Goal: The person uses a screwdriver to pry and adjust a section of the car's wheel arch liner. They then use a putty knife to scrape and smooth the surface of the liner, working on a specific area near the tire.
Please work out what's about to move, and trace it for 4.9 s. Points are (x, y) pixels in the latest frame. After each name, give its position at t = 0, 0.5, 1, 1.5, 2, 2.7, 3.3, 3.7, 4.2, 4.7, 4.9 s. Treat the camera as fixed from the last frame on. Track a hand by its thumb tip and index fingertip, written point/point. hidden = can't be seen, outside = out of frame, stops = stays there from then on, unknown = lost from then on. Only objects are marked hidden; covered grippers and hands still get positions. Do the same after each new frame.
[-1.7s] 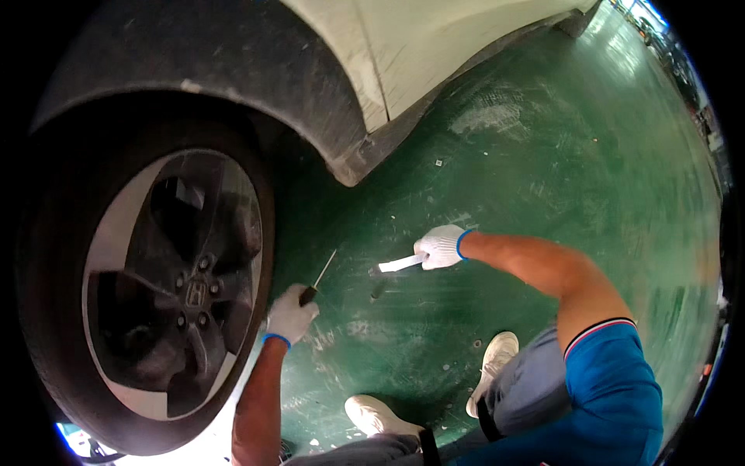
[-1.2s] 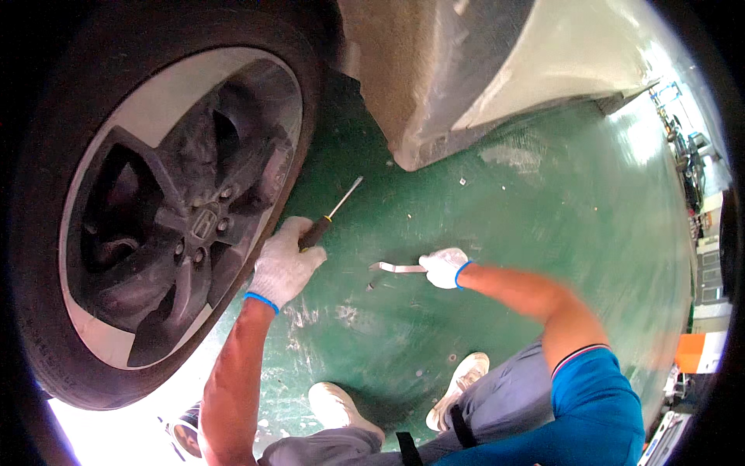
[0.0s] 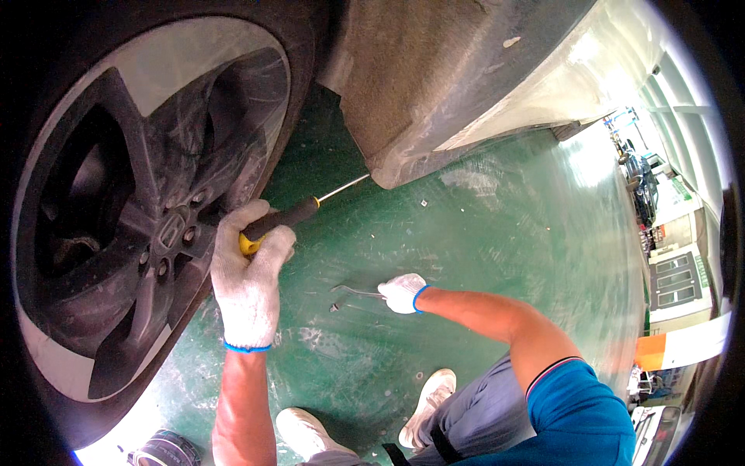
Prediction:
black and yellow screwdriver: (300, 211) (311, 180) (314, 173) (314, 175) (315, 181) (312, 172) (317, 164) (313, 179) stops
left hand: (281, 234)/(265, 210) (285, 219)/(261, 187) (288, 215)/(265, 181) (280, 213)/(260, 181) (289, 223)/(269, 191) (288, 213)/(263, 173) (278, 213)/(258, 172) (276, 221)/(256, 182) stops
right hand: (391, 298)/(390, 295) (391, 301)/(390, 298) (389, 302)/(387, 300) (387, 305)/(385, 302) (387, 306)/(385, 304) (379, 308)/(379, 306) stops

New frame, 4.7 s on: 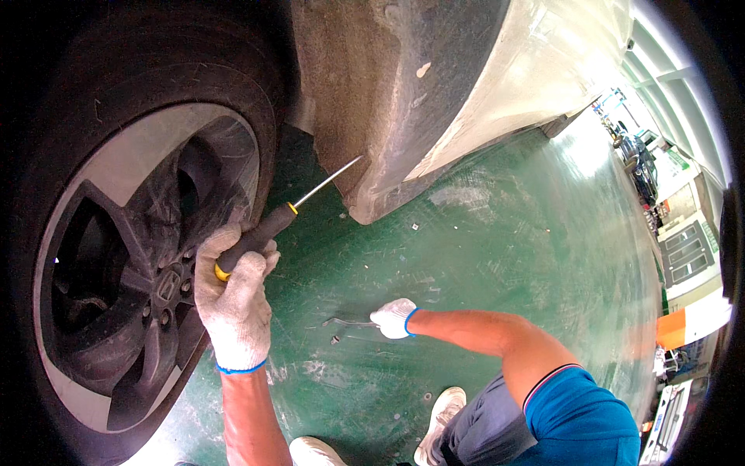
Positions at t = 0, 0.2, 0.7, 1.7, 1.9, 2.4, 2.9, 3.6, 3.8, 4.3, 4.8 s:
black and yellow screwdriver: (282, 217) (284, 215) (287, 208) (284, 203) (281, 202) (281, 202) (283, 208) (267, 221) (281, 218) (272, 215) (268, 220)
flat metal pry tool: (357, 323) (357, 323) (360, 322) (337, 372) stops
small dark screw: (365, 154) (367, 154) (369, 155) (370, 157) (365, 158) (364, 154) (374, 165) (374, 169) (374, 169) (362, 165) (360, 169)
left hand: (252, 256)/(237, 229) (255, 256)/(239, 230) (263, 240)/(246, 211) (237, 219)/(244, 223) (238, 236)/(230, 208) (261, 236)/(247, 207) (236, 211)/(238, 205) (227, 230)/(228, 217) (224, 228)/(227, 224) (217, 222)/(224, 224) (211, 231)/(224, 225)
right hand: (385, 326)/(384, 323) (385, 326)/(384, 324) (385, 327)/(384, 323) (328, 296)/(321, 276) (292, 257)/(278, 230) (294, 208)/(272, 179) (283, 191)/(277, 179) (281, 205)/(267, 192) (277, 202)/(266, 187) (264, 207)/(254, 193) (254, 219)/(255, 198)

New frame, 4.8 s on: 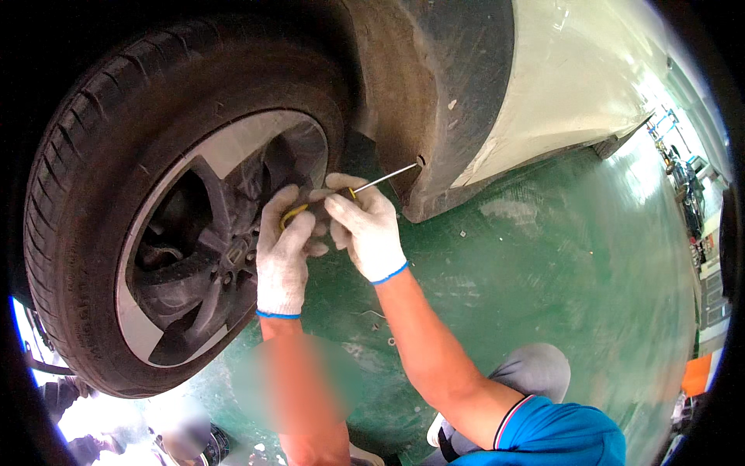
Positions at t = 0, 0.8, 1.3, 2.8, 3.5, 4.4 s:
black and yellow screwdriver: (342, 196) (344, 201) (344, 200) (337, 250) (332, 281) (395, 286)
left hand: (295, 198)/(304, 196) (296, 212)/(304, 203) (295, 211)/(299, 206) (426, 156)/(419, 149) (427, 164)/(423, 154) (439, 159)/(443, 160)
right hand: (331, 192)/(332, 178) (323, 200)/(328, 193) (326, 197)/(325, 184) (321, 225)/(343, 231) (313, 267)/(333, 273) (401, 312)/(399, 298)

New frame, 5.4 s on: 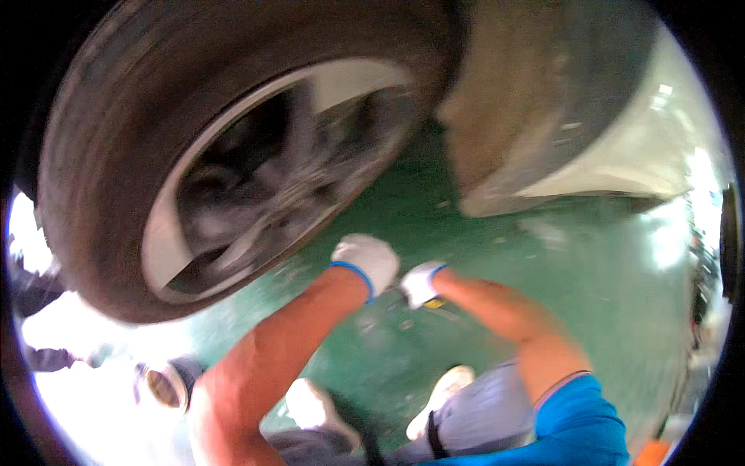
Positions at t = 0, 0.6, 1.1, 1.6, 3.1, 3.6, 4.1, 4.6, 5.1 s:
black and yellow screwdriver: (428, 299) (450, 278) (407, 263) (422, 235) (427, 214) (430, 209) (412, 207) stops
left hand: (379, 270)/(380, 268) (190, 359)/(184, 348) (396, 296)/(387, 278) (404, 260)/(395, 233) (394, 232)/(416, 211) (389, 225)/(410, 199) (400, 218)/(412, 191) (404, 210)/(399, 185) (408, 213)/(393, 202)
right hand: (423, 300)/(423, 291) (449, 296)/(451, 289) (412, 240)/(397, 257) (449, 209)/(438, 222) (445, 201)/(429, 220) (433, 207)/(420, 232) (424, 216)/(415, 235) (426, 228)/(426, 246) (423, 223)/(414, 231)

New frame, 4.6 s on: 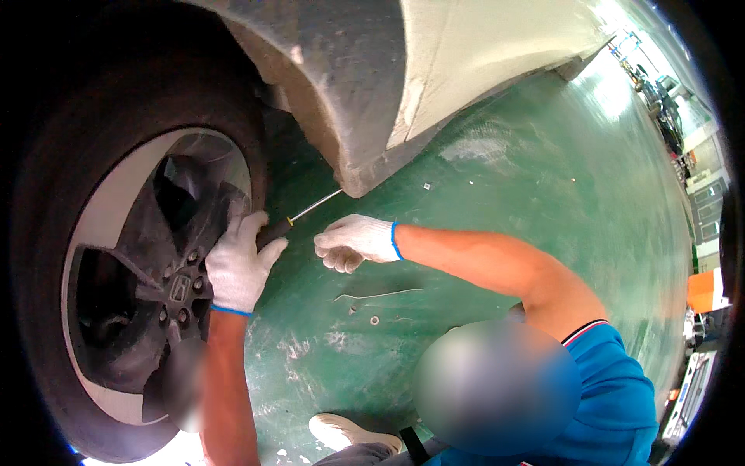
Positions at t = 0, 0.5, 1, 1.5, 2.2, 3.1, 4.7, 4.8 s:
left hand: (279, 239)/(261, 221) (281, 241)/(269, 237) (264, 249)/(252, 233) (248, 246)/(248, 233) (246, 233)/(248, 225) (256, 246)/(256, 241) (246, 244)/(255, 246) (247, 240)/(261, 251)
right hand: (314, 239)/(327, 253) (307, 238)/(307, 248) (291, 210)/(278, 216) (272, 217)/(271, 212) (267, 218)/(262, 210) (273, 218)/(271, 222) (273, 225)/(275, 223) (272, 225)/(271, 219)

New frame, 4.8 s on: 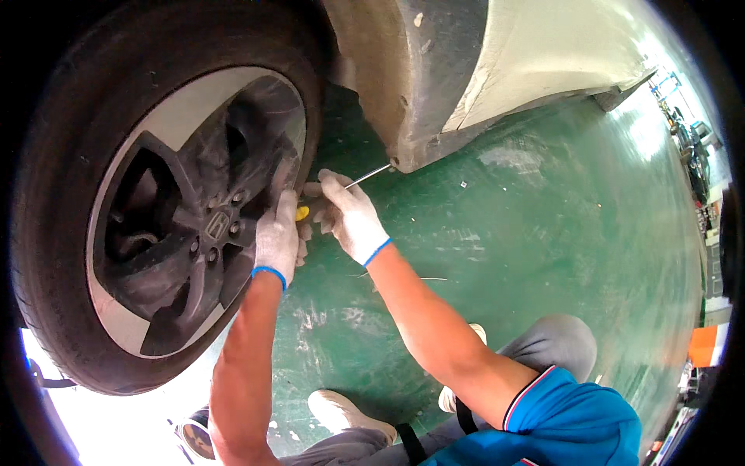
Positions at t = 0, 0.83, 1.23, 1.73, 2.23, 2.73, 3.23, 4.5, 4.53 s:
black and yellow screwdriver: (333, 196) (330, 200) (321, 209) (309, 289) (327, 300) (355, 269) (440, 259) hidden hidden
flat metal pry tool: (427, 278) (427, 278) (427, 278) (427, 278) (427, 278) (427, 278) (427, 278) (409, 258) (411, 255)
left hand: (293, 195)/(302, 210) (291, 192)/(296, 211) (389, 171)/(376, 156) (327, 202)/(325, 195) (202, 432)/(196, 429) (284, 366)/(277, 351) (324, 337)/(318, 320) (387, 308)/(389, 300) (385, 308)/(386, 301)
right hand: (322, 184)/(319, 180) (317, 194)/(314, 184) (323, 188)/(318, 182) (301, 274)/(306, 269) (315, 305)/(319, 299) (365, 277)/(359, 268) (448, 271)/(443, 260) (410, 280)/(413, 274) (412, 278)/(414, 272)

